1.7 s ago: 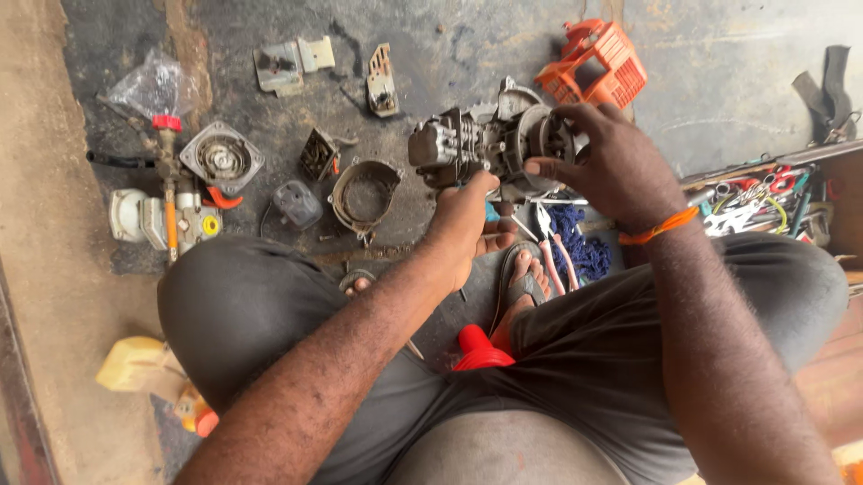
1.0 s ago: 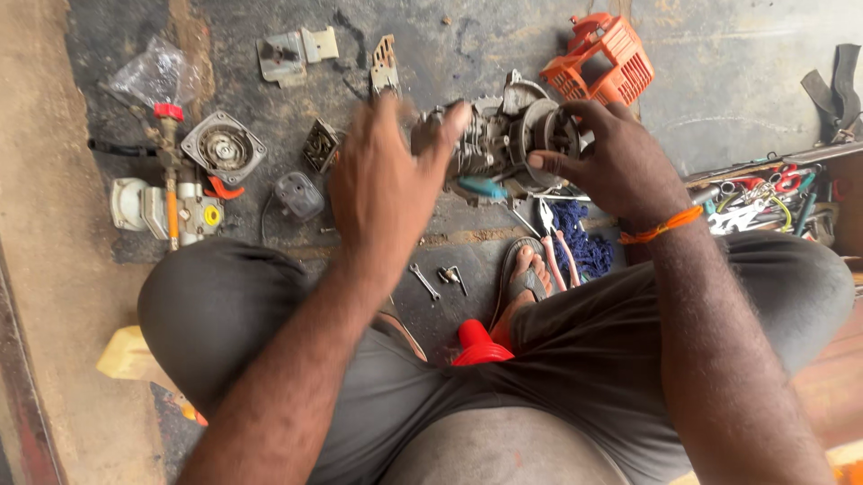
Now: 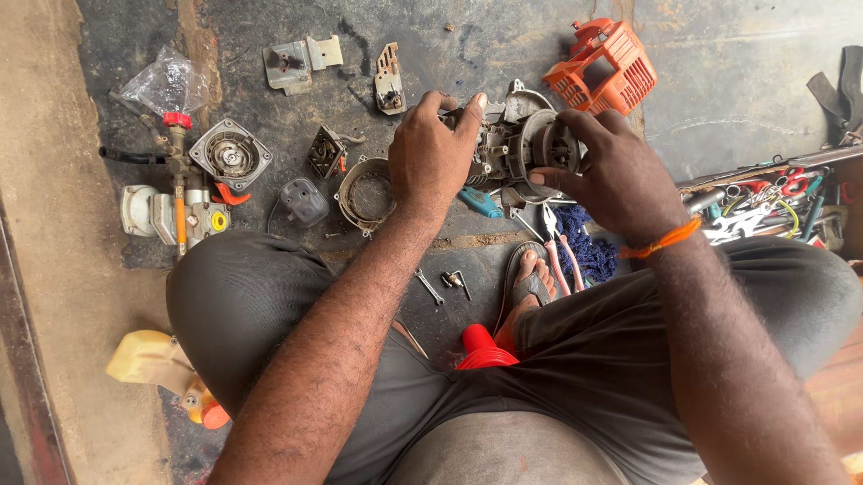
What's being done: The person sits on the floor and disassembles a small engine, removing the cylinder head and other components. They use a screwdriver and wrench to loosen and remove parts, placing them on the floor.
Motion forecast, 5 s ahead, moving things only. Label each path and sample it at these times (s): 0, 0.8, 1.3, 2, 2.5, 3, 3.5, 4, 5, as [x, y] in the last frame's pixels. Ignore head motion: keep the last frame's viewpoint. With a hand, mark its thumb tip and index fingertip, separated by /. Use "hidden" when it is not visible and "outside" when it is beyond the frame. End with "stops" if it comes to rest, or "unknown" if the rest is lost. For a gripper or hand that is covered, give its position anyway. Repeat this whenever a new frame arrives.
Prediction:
small metal engine block with clutch: [510, 145] [496, 147] [455, 148] [471, 163] [490, 154] [497, 145] [513, 143] stops
silver double open-ended wrench: hidden hidden hidden hidden hidden outside [602, 190] [582, 190] [574, 187]
left hand: [482, 105]/[451, 114] [466, 118]/[450, 112] [437, 135]/[408, 99] [441, 148]/[412, 111] [459, 141]/[420, 104] [459, 136]/[429, 105] [473, 137]/[444, 112] [479, 138]/[450, 118] [478, 144]/[450, 125]
right hand: [536, 183]/[564, 113] [739, 254]/[720, 198] [580, 296]/[565, 282] [723, 227]/[724, 195] [718, 210]/[722, 206] outside/[836, 198] [603, 195]/[611, 180] [571, 195]/[584, 183] [565, 187]/[579, 203]

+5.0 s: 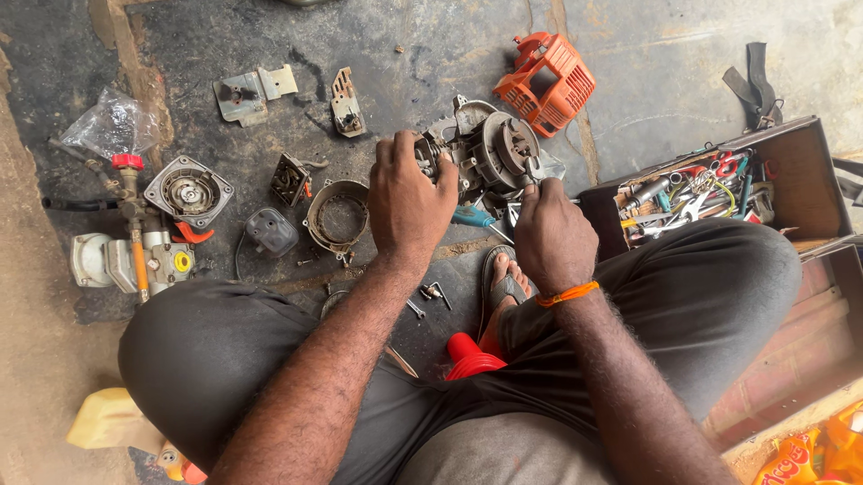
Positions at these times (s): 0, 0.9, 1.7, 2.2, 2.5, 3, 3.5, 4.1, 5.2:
small metal engine block with clutch: [479, 155] [478, 152] [474, 145] [475, 142] [468, 129] [476, 277] [469, 274] stops
silver double open-ended wrench: [537, 189] [542, 183] [545, 168] [538, 168] [549, 169] [558, 385] [592, 395] [490, 390] [487, 375]
left hand: [442, 157]/[412, 141] [438, 165]/[418, 144] [436, 140]/[383, 116] [438, 141]/[402, 138] [414, 111]/[390, 119] [441, 217]/[422, 189] [453, 205]/[437, 183] [461, 193]/[439, 182] [468, 186]/[426, 178]
right hand: [528, 189]/[543, 203] [535, 203]/[547, 199] [541, 163]/[533, 171] [544, 128]/[524, 139] [553, 140]/[539, 140] [552, 391]/[536, 351] [581, 407]/[534, 411] [482, 389]/[439, 402] [509, 330]/[480, 414]

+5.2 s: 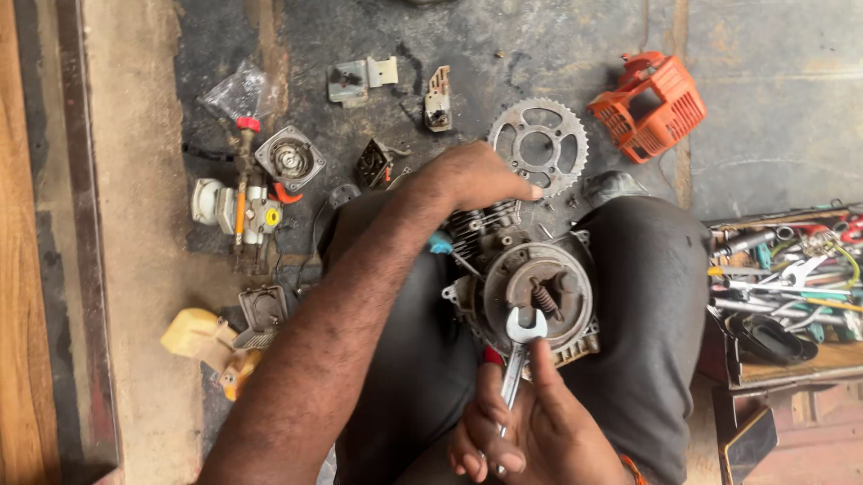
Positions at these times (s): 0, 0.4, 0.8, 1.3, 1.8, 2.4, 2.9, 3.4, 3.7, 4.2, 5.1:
small metal engine block with clutch: [518, 278] [518, 285] [519, 286] [521, 293] [525, 297] [531, 297] [529, 290] [528, 292] [529, 288] [527, 294] [520, 291]
silver double open-ended wrench: [511, 381] [509, 377] [510, 382] [517, 391] [531, 400] [601, 370] [651, 325] [510, 413] [494, 391] [663, 316] [533, 374]
left hand: [536, 197]/[498, 182] [560, 186]/[511, 183] [557, 185]/[495, 193] [536, 185]/[499, 183] [533, 185]/[499, 183] [541, 193]/[505, 204] [538, 180]/[505, 184] [540, 182]/[503, 177] [537, 182]/[500, 170] [545, 190]/[507, 188] [540, 187]/[501, 186]
right hand: [544, 344]/[495, 415] [537, 349]/[510, 415] [535, 355]/[517, 422] [542, 361]/[523, 432] [556, 367]/[543, 439] [609, 388]/[618, 413] [667, 347]/[643, 360] [503, 443]/[480, 417] [488, 395]/[458, 401] [703, 322]/[681, 329] [525, 390]/[492, 389]

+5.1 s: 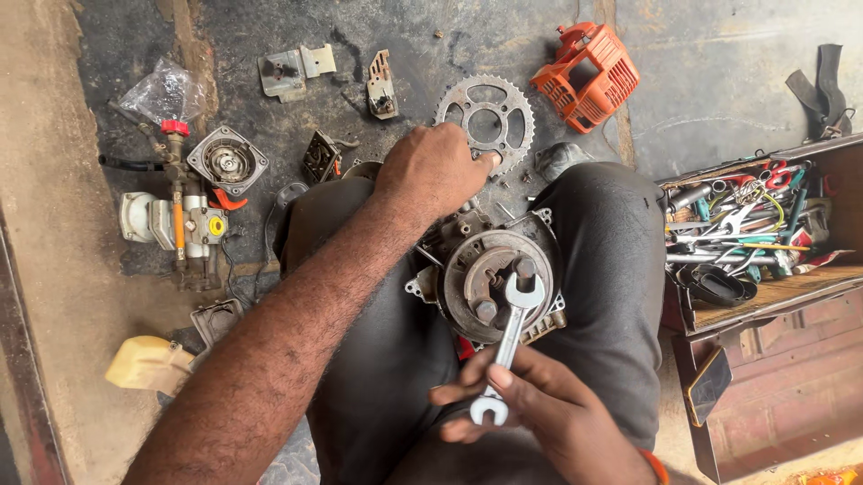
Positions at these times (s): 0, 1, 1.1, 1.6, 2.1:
silver double open-ended wrench: [507, 349] [484, 334] [478, 345] [476, 330] [476, 317]
right hand: [502, 366]/[469, 371] [475, 349]/[426, 354] [472, 351]/[424, 359] [471, 335]/[418, 343] [473, 320]/[421, 342]

